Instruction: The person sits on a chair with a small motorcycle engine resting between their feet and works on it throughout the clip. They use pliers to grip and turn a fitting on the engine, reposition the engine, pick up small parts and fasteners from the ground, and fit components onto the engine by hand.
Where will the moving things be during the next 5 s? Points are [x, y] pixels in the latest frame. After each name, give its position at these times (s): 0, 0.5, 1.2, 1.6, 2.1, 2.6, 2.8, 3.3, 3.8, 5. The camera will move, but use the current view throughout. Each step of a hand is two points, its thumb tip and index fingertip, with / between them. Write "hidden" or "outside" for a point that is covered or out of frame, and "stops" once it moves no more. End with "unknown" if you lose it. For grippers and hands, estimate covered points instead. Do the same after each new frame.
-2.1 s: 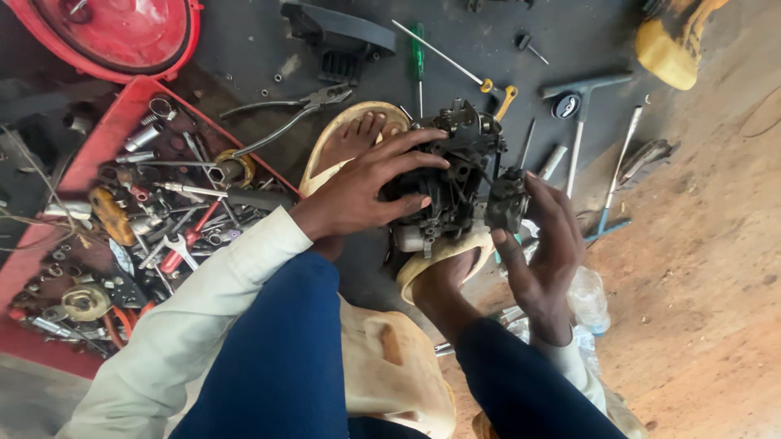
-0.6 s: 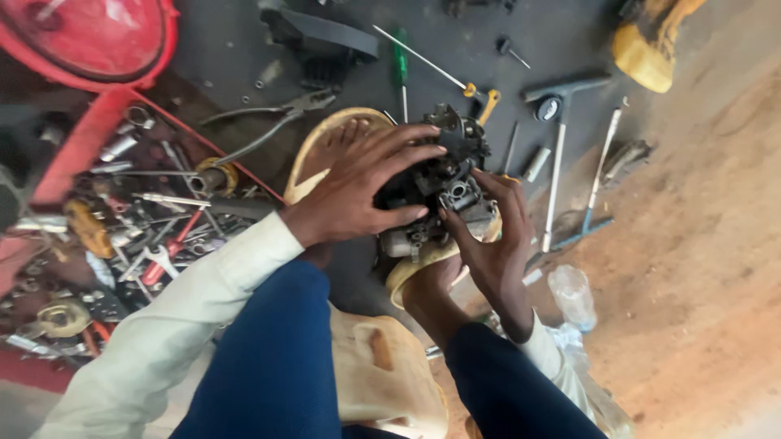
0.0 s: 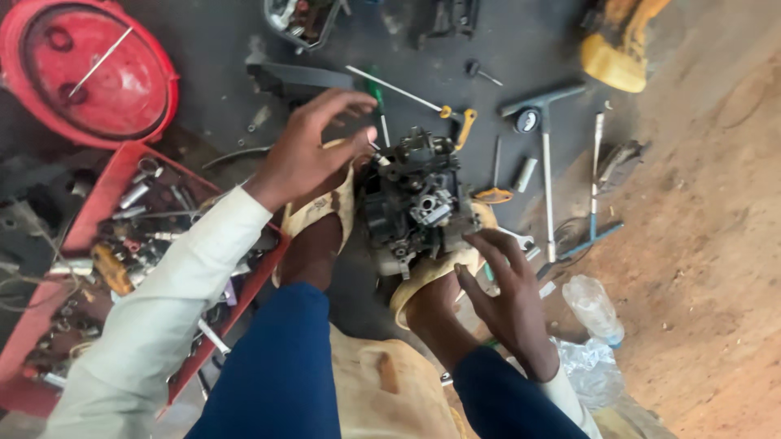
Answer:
black plastic air filter housing: [453, 18] [488, 85] [547, 194] [574, 243] [503, 247] [431, 223] [435, 224] [441, 226] [444, 226] [453, 229]
right hand: [459, 270]/[468, 234] [464, 275]/[470, 249] [625, 234]/[592, 193] [572, 165]/[556, 172] [542, 251]/[518, 225] [452, 216]/[466, 207] [464, 208]/[467, 205] [474, 211]/[473, 212] [478, 210]/[477, 214] [491, 216]/[483, 220]

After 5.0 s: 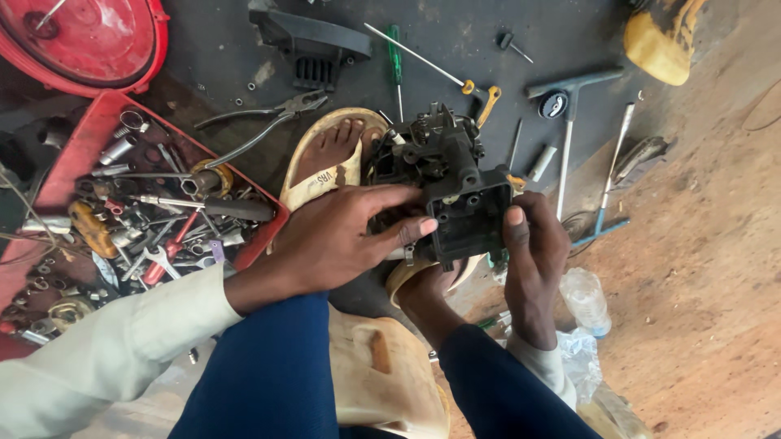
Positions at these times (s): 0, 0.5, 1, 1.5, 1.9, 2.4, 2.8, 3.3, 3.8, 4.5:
black plastic air filter housing: [467, 215] [466, 215] [465, 216] [464, 215] [465, 213] [457, 206] [464, 190] [442, 240] [403, 170] [404, 176]
left hand: [432, 230]/[428, 206] [429, 235]/[429, 191] [429, 230]/[424, 195] [428, 226]/[430, 192] [429, 224]/[425, 192] [422, 214]/[405, 177] [475, 253]/[503, 224] [408, 233]/[444, 210] [363, 175]/[370, 162] [351, 188]/[358, 174]
right hand: [513, 207]/[501, 209] [509, 207]/[499, 209] [509, 208]/[500, 212] [507, 212]/[499, 213] [506, 208]/[498, 211] [495, 200]/[498, 194] [509, 257]/[511, 192] [490, 229]/[488, 187] [457, 229]/[461, 223] [466, 233]/[472, 221]

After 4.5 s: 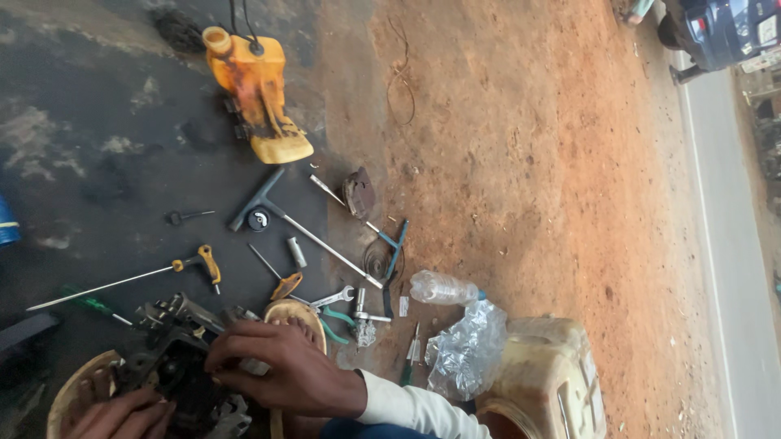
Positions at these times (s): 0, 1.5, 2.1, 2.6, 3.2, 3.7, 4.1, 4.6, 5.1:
left hand: [176, 411]/[170, 395] [178, 407]/[182, 387] [172, 416]/[178, 399] [168, 426]/[173, 409] [163, 426]/[174, 393] [166, 431]/[171, 400] outside/[177, 402] outside/[174, 399] [160, 438]/[174, 409]
right hand: [221, 385]/[216, 374] [215, 394]/[213, 384] [221, 388]/[216, 379] [230, 378]/[222, 363] [216, 369]/[202, 360] [197, 380]/[176, 367] [199, 382]/[171, 370] [219, 380]/[171, 367] [213, 378]/[174, 368]

